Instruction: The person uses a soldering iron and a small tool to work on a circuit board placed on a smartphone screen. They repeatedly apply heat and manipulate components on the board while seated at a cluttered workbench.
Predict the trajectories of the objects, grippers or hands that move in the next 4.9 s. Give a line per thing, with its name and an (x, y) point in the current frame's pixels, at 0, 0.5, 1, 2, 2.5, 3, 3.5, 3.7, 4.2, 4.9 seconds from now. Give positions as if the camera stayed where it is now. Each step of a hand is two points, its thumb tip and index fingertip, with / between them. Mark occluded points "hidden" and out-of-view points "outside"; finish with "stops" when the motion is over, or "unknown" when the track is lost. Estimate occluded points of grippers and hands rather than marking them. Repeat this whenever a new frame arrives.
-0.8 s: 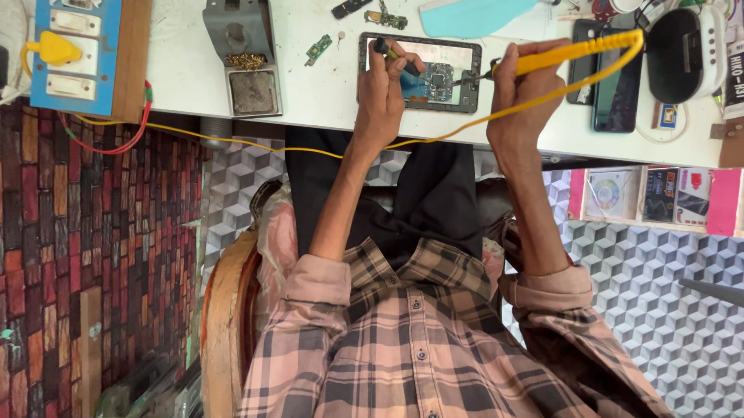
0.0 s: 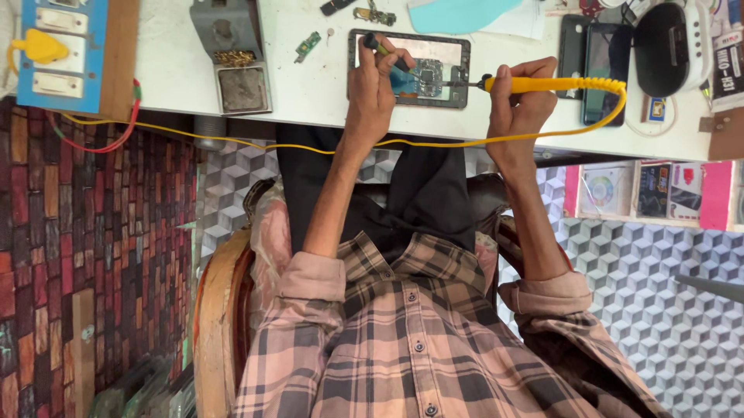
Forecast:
yellow soldering iron: (530, 85) (551, 73) (565, 100) (535, 98) (530, 100) (530, 102) (532, 92) (523, 86) (511, 65) (475, 74)
left hand: (384, 55)/(383, 26) (384, 51)/(391, 38) stops
right hand: (503, 64)/(509, 79) (551, 63)/(544, 65) (554, 78)/(558, 90) (538, 79)/(518, 92) (530, 79)/(510, 93) (531, 82)/(512, 95) (517, 71)/(511, 91) (502, 62)/(503, 89) (477, 42)/(489, 71) (446, 60)/(462, 74)

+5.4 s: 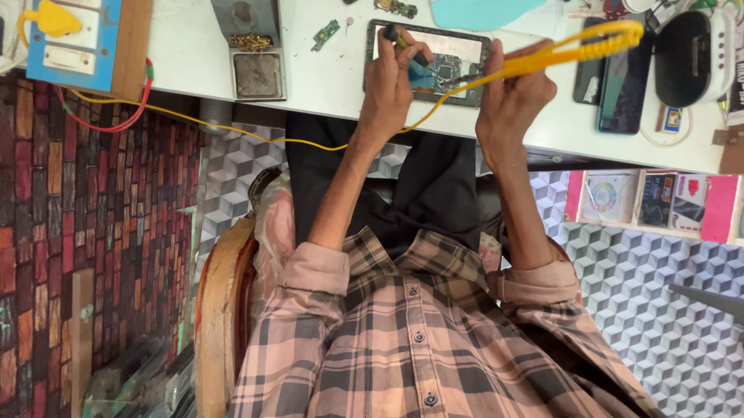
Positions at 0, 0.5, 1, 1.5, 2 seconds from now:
yellow soldering iron: (529, 64) (528, 64) (541, 68) (555, 92) (547, 97)
right hand: (495, 42)/(501, 56) (499, 38)/(512, 55) (521, 48)/(519, 69) (566, 71)/(551, 89) (552, 76)/(537, 90)

